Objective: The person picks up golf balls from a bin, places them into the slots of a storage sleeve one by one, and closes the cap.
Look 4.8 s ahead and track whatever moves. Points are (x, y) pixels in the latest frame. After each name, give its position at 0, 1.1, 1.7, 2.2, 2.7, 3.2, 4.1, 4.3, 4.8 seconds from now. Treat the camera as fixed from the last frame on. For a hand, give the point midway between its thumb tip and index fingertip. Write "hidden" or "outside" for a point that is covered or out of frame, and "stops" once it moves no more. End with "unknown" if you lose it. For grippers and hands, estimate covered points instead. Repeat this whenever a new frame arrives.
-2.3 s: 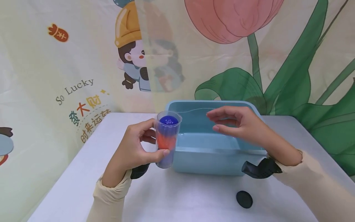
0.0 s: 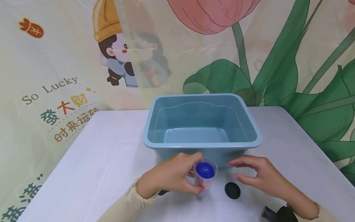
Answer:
round black cap: (232, 191) (233, 189) (233, 186) (232, 182) (233, 176) (230, 172) (225, 168) (224, 168) (220, 166)
right hand: (231, 172) (231, 193) (232, 190) (231, 185) (231, 179) (228, 175) (225, 173) (224, 173) (222, 170)

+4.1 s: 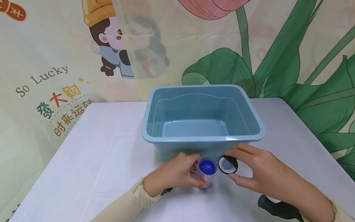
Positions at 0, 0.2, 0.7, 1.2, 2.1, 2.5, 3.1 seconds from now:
round black cap: (228, 164) (227, 164) (223, 162) (216, 164) (207, 168) stops
right hand: (227, 168) (226, 168) (224, 166) (213, 168) (201, 174) (201, 174) (206, 170)

